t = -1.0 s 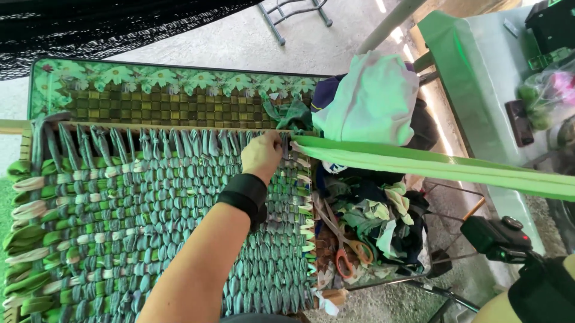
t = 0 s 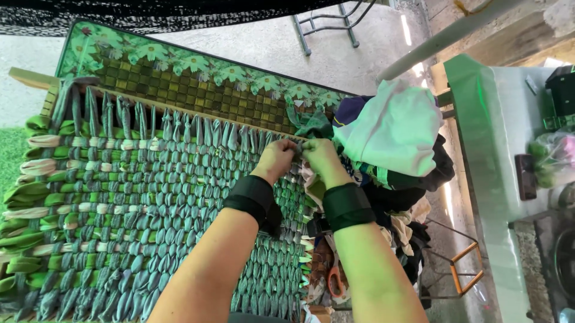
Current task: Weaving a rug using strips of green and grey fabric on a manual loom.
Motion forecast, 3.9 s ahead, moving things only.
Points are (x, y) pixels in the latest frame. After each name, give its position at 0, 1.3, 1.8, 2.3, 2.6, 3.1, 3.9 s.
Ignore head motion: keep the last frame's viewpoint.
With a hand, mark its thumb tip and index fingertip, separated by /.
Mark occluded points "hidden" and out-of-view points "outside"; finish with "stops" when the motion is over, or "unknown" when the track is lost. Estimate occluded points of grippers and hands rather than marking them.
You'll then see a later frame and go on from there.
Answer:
green and cream fabric strips: (312, 179) hidden hidden (141, 95) (304, 126) (406, 209) (296, 151)
right hand: (303, 152)/(304, 152) (308, 149)/(311, 146) (304, 159)/(307, 142) (296, 127)/(302, 101) (306, 134)/(325, 62) (504, 214)/(504, 201) (293, 151)/(295, 148)

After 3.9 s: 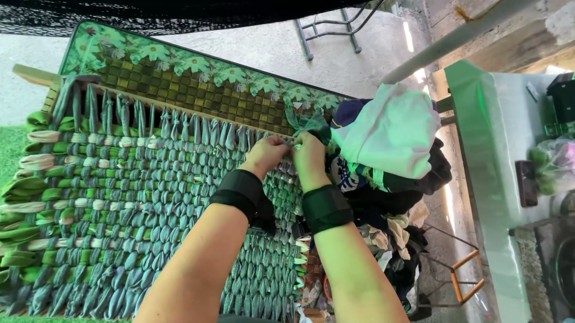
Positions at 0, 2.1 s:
right hand: (293, 147)/(296, 144) (276, 185)/(300, 152)

